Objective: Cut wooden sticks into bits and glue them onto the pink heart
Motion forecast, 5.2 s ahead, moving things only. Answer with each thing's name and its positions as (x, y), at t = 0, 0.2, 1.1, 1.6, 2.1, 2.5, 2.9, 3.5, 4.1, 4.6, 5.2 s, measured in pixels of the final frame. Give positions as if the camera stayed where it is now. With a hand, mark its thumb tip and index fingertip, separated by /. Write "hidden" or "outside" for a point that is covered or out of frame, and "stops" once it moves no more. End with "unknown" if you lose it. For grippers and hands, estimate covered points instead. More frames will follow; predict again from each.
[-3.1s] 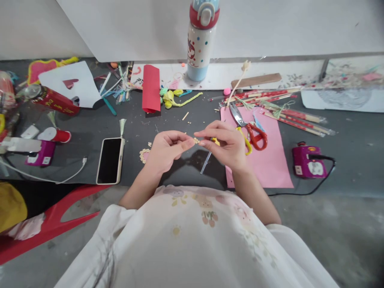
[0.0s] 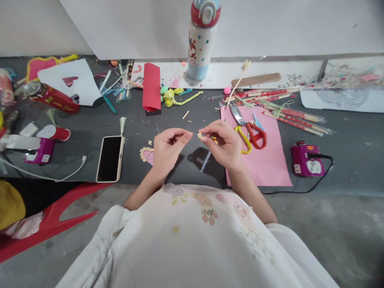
small flower-shaped cluster of wooden bits: (200, 135) (201, 137) (196, 143) (195, 146) (194, 146) (185, 137) (188, 139) (187, 135) (187, 135) (187, 137) (188, 138)
yellow hot glue gun: (214, 140) (214, 140) (214, 140) (214, 140) (214, 140) (220, 138) (220, 139) (234, 139) (227, 149) stops
left hand: (191, 134)/(189, 135) (177, 126)/(176, 131) (195, 142)/(194, 145) (196, 147)/(191, 148) (196, 145)/(191, 148) (186, 138)/(183, 140) (189, 140)/(187, 143) (188, 135)/(185, 140) (188, 135)/(186, 137) (187, 136)/(185, 138) (187, 139)/(187, 140)
right hand: (201, 138)/(199, 133) (202, 139)/(201, 134) (198, 145)/(196, 141) (196, 148)/(194, 145) (196, 147)/(193, 143) (221, 147)/(228, 137) (223, 148)/(228, 142) (227, 150)/(224, 145) (223, 161)/(216, 162) (223, 163)/(218, 167) (225, 163)/(218, 164)

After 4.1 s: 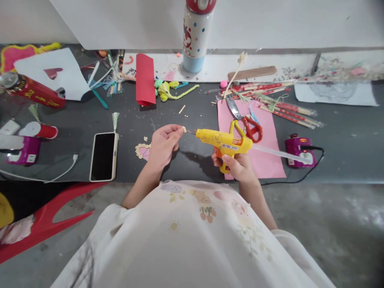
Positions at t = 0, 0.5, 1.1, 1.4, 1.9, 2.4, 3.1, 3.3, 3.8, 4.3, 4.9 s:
small flower-shaped cluster of wooden bits: (184, 130) (184, 132) (185, 133) (184, 131) (179, 128) (170, 125) (170, 127) (170, 127) (167, 124) (171, 127) (172, 126)
yellow hot glue gun: (226, 142) (225, 144) (226, 144) (225, 145) (223, 138) (209, 135) (196, 138) stops
tiny cut wooden bit: hidden hidden hidden hidden hidden hidden hidden hidden (182, 114) (180, 124) (174, 125)
left hand: (186, 129)/(183, 132) (184, 131)/(182, 133) (184, 133)/(184, 135) (183, 132)/(182, 133) (178, 129)/(176, 131) (170, 125)/(169, 128) (169, 126)/(169, 129) (168, 126)/(168, 130) (166, 122)/(166, 127) (168, 126)/(168, 130) (169, 125)/(169, 130)
right hand: (221, 155)/(214, 157) (222, 157)/(216, 162) (223, 157)/(216, 158) (222, 158)/(216, 160) (221, 147)/(221, 141) (214, 137)/(215, 128) (185, 115)/(186, 117) (185, 113)/(185, 116) (180, 114)/(182, 115) (179, 127)/(184, 124) (182, 129)/(184, 128)

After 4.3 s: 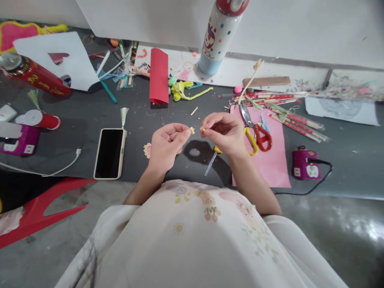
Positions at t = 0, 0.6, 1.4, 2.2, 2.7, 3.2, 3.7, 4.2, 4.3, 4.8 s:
small flower-shaped cluster of wooden bits: (192, 130) (193, 130) (194, 130) (183, 127) (184, 128) (191, 128) (191, 129) (191, 130) (191, 130) (193, 133)
tiny cut wooden bit: hidden hidden hidden (197, 118) (198, 114) (199, 125) (194, 129) hidden hidden hidden
left hand: (191, 129)/(188, 133) (191, 129)/(188, 133) (193, 129)/(189, 133) (182, 127)/(179, 131) (184, 126)/(180, 130) (189, 127)/(185, 131) (188, 129)/(185, 132) (189, 131)/(187, 133) (189, 132)/(187, 133) (189, 138)/(189, 135)
right hand: (203, 132)/(207, 128) (204, 133)/(209, 133) (203, 132)/(210, 136) (201, 118)/(199, 119) (199, 116)/(199, 115) (198, 127)/(198, 124) (195, 127)/(194, 128) (196, 128)/(193, 129) (196, 129)/(193, 129) (199, 133)/(197, 133)

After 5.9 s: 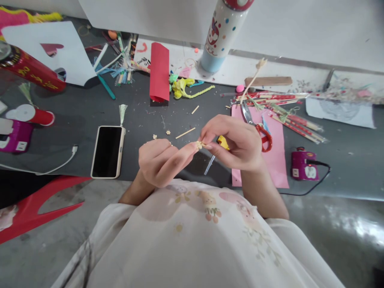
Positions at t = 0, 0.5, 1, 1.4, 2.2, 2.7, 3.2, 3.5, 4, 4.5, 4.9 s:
small flower-shaped cluster of wooden bits: (199, 145) (198, 145) (198, 146) (196, 137) (195, 132) (194, 131) (195, 134) (196, 135) (194, 133) (196, 135) (198, 134)
left hand: (192, 151)/(197, 148) (190, 153)/(198, 151) (187, 153)/(196, 150) (191, 143)/(192, 139) (197, 131)/(187, 138) (193, 131)/(187, 136) (194, 134)/(189, 138) (196, 134)/(190, 138) (195, 133)/(188, 138) (198, 134)/(188, 140) (197, 134)/(192, 134)
right hand: (205, 145)/(205, 145) (207, 148)/(202, 148) (206, 148)/(204, 145) (210, 144)/(206, 141) (197, 136)/(197, 132) (200, 130)/(198, 131) (197, 132)/(199, 135) (197, 132)/(199, 135) (197, 133)/(199, 135) (200, 141)/(197, 132) (200, 139)/(198, 132)

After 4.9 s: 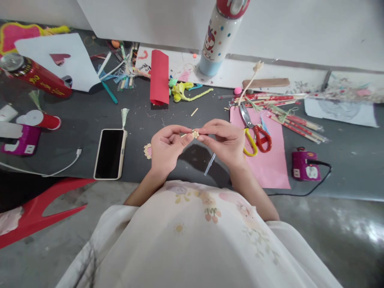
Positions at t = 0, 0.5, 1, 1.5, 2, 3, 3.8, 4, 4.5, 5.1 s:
left hand: (194, 134)/(190, 134) (192, 140)/(191, 135) (193, 142)/(191, 139) (192, 144)/(193, 139) (192, 143)/(194, 138) (195, 145)/(199, 139) (192, 142)/(192, 134) (191, 142)/(192, 137) (192, 144)/(196, 137) (191, 139)/(189, 131)
right hand: (197, 139)/(195, 132) (199, 140)/(196, 133) (199, 142)/(198, 138) (198, 145)/(198, 140) (201, 142)/(200, 137) (200, 148)/(200, 142) (200, 140)/(198, 137) (200, 141)/(198, 137) (201, 144)/(198, 142) (198, 138)/(196, 135)

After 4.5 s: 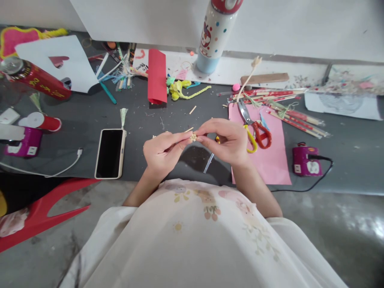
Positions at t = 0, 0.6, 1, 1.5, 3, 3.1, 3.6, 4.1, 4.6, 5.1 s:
small flower-shaped cluster of wooden bits: (193, 138) (189, 130) (191, 132) (193, 136) (191, 134) (191, 134) (191, 132) (192, 133) (194, 144) (193, 149)
left hand: (189, 141)/(192, 134) (187, 136)/(185, 128) (188, 138)/(187, 131) (189, 140)/(191, 134) (187, 140)/(189, 132) (188, 140)/(189, 132) (187, 134)/(186, 135) (188, 135)/(186, 139) (194, 149)/(190, 144) (189, 152)/(187, 148)
right hand: (197, 140)/(194, 138) (194, 135)/(192, 132) (195, 136)/(193, 133) (196, 139)/(193, 137) (194, 141)/(191, 133) (194, 140)/(191, 134) (196, 136)/(196, 135) (196, 137)/(194, 131) (196, 146)/(196, 143) (193, 152)/(192, 149)

